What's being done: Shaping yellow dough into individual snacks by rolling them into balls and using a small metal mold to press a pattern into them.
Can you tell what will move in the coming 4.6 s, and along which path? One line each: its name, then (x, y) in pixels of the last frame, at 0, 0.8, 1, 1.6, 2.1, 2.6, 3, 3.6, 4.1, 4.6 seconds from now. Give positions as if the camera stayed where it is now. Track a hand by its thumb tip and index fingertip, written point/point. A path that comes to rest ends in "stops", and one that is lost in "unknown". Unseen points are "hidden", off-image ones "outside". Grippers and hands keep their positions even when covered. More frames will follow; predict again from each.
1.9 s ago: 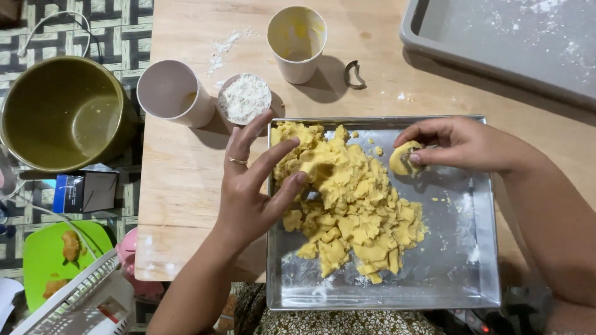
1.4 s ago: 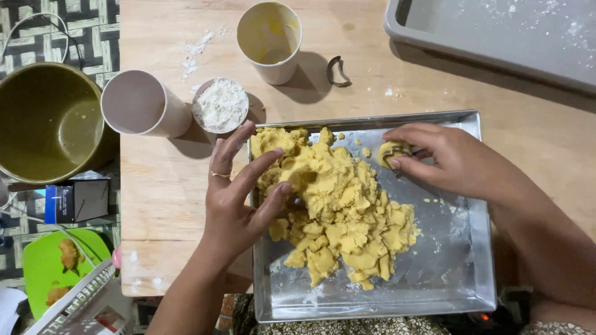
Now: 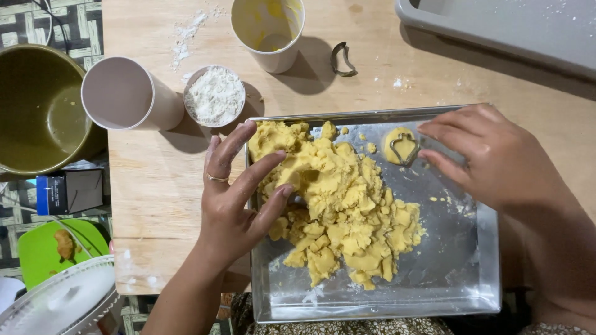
right hand: (426, 157)/(419, 131) (407, 164)/(401, 134) (406, 164)/(402, 135) (405, 165)/(399, 137) (405, 166)/(401, 137) (412, 163)/(410, 137) (407, 165)/(404, 134) (408, 173)/(408, 119) (421, 148)/(409, 121) (421, 138)/(404, 120)

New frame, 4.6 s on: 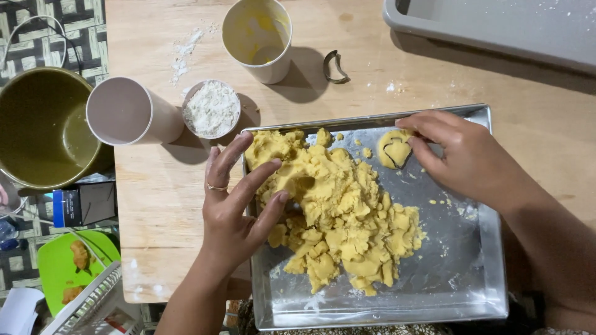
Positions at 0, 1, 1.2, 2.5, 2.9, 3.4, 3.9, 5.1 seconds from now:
small metal mold: (396, 153) (392, 155) (390, 154) hidden (395, 158) (391, 156) (392, 156) (385, 209)
left hand: (282, 191)/(278, 168) (280, 192)/(276, 168) (281, 195)/(277, 171) (282, 188)/(276, 169) (282, 187)/(277, 167) (283, 187)/(278, 167) (283, 187)/(279, 165) (377, 237)/(361, 193)
right hand: (415, 142)/(398, 125) (411, 152)/(378, 143) (404, 153)/(377, 140) (408, 196)/(377, 181) (410, 176)/(389, 147) (403, 169)/(378, 143) (404, 171)/(380, 134) (387, 231)/(386, 206)

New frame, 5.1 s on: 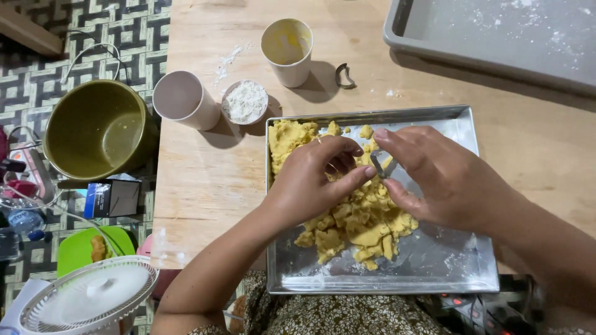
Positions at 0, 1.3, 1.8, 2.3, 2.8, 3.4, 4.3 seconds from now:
small metal mold: (382, 165) (298, 130) stops
left hand: (374, 173)/(363, 152) (291, 141)/(286, 131) stops
right hand: (384, 186)/(380, 142) (391, 153)/(400, 115) (391, 154)/(397, 116) (392, 159)/(398, 116) (391, 157)/(397, 121) (393, 163)/(398, 123) (392, 166)/(393, 125)

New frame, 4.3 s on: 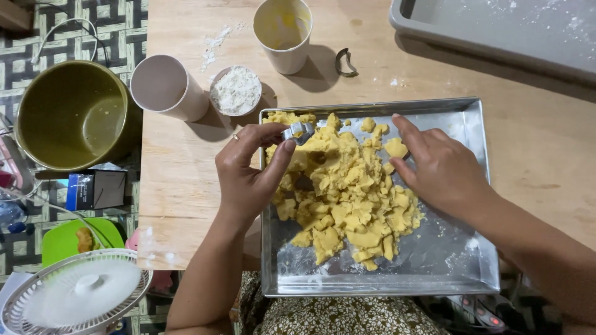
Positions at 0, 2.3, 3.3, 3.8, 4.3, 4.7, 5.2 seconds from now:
molded yellow dough piece: (396, 148) outside outside outside hidden hidden hidden
right hand: (395, 163)/(397, 118) outside unknown

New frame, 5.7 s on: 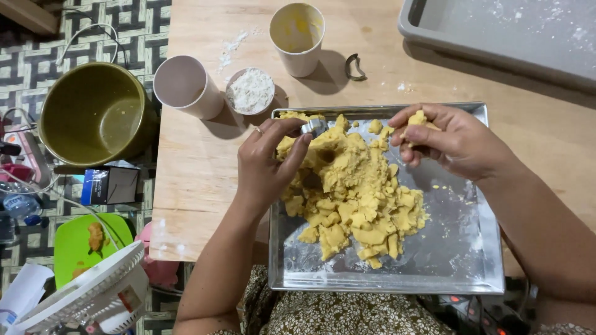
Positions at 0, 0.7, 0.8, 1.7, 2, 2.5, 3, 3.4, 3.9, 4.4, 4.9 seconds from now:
yellow dough ball: (418, 124) (420, 143) (416, 142) (418, 145) (417, 144) (426, 143) (418, 128) (421, 121) (423, 124) (421, 131) (424, 121)
right hand: (406, 133)/(392, 127) (402, 157)/(395, 151) (395, 160)/(386, 152) (410, 126)/(392, 127) (410, 127)/(390, 113) (419, 117)/(398, 125) (415, 124)/(400, 103) (419, 120)/(397, 108) (408, 132)/(392, 116) (410, 135)/(389, 126) (420, 130)/(397, 107)

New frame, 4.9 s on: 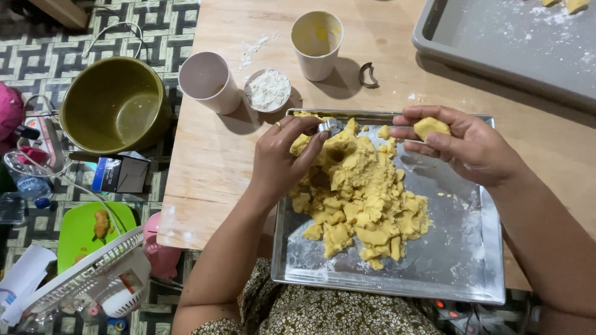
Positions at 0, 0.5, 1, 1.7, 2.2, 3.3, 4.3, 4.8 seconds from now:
yellow dough ball: (431, 128) (429, 158) (443, 157) (438, 153) (437, 154) (446, 156) (440, 150) (435, 152)
right hand: (427, 137)/(406, 114) (418, 165)/(401, 149) (437, 178)/(419, 136) (436, 150)/(421, 144) (433, 156)/(419, 144) (428, 156)/(417, 150) (422, 154)/(412, 141) (422, 151)/(409, 141)

